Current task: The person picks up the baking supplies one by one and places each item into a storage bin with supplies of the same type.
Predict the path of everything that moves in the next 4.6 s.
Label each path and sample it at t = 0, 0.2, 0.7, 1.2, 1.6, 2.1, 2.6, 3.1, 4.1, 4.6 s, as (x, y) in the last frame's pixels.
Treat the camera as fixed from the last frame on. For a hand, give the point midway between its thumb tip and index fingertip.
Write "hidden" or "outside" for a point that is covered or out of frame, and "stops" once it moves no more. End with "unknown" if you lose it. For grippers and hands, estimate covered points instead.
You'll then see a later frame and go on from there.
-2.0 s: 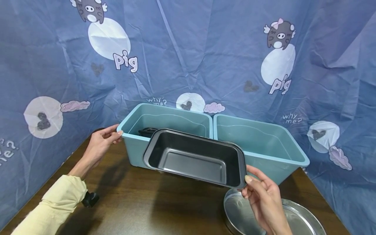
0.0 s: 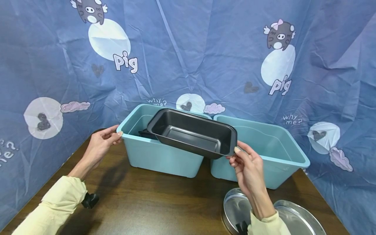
black loaf pan: (192, 134) (191, 132) (191, 127) (189, 125) (188, 123) (187, 123) (184, 124) (178, 132) stops
right hand: (229, 143) (228, 141) (226, 137) (223, 132) (220, 129) (218, 127) (213, 122) (209, 126) (219, 139) (221, 143)

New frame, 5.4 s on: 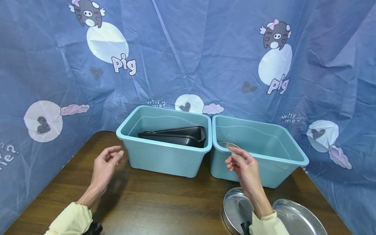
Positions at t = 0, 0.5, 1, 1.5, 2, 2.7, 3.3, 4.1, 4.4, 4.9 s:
left hand: (124, 147) (146, 156) (161, 163) (176, 168) (185, 174) (196, 181) (204, 188) (208, 189) (210, 189) (212, 190)
right hand: (226, 148) (232, 152) (238, 155) (245, 158) (256, 162) (277, 165) (291, 166) (302, 166) (303, 164) (302, 160)

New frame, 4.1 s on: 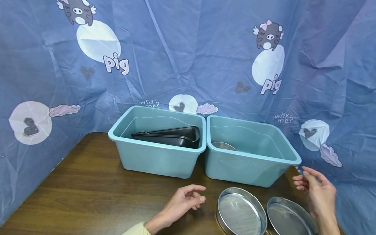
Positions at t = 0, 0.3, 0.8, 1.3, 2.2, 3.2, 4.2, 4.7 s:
left hand: (202, 190) (205, 189) (207, 191) (209, 192) (213, 194) (218, 197) (219, 199) (219, 201)
right hand: (294, 165) (295, 163) (295, 159) (294, 155) (291, 153) stops

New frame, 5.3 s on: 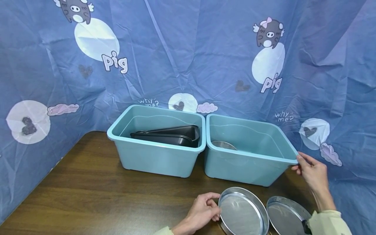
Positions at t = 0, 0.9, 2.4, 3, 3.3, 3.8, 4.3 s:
round metal flour sieve: (244, 212) (246, 210) (250, 200) (252, 193) (254, 191) (259, 187) (257, 177)
left hand: (218, 199) (220, 194) (223, 183) (225, 177) (226, 175) (230, 172) (228, 163)

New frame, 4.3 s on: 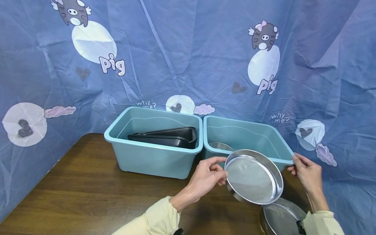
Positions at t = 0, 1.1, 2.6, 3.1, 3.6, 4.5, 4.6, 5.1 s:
round metal flour sieve: (253, 178) (254, 163) (249, 145) (246, 141) (246, 138) (242, 133) stops
left hand: (225, 164) (226, 152) (223, 139) (221, 137) (221, 135) (220, 131) stops

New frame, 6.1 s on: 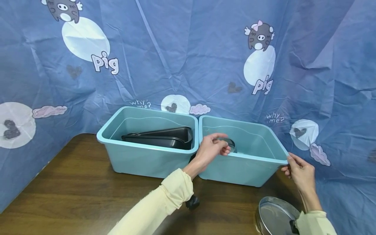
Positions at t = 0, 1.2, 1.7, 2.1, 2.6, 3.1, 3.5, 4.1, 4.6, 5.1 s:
left hand: (225, 138) (233, 162) (236, 172) (237, 179) (240, 189) (244, 195) (246, 198) (249, 203) (250, 205) (253, 205)

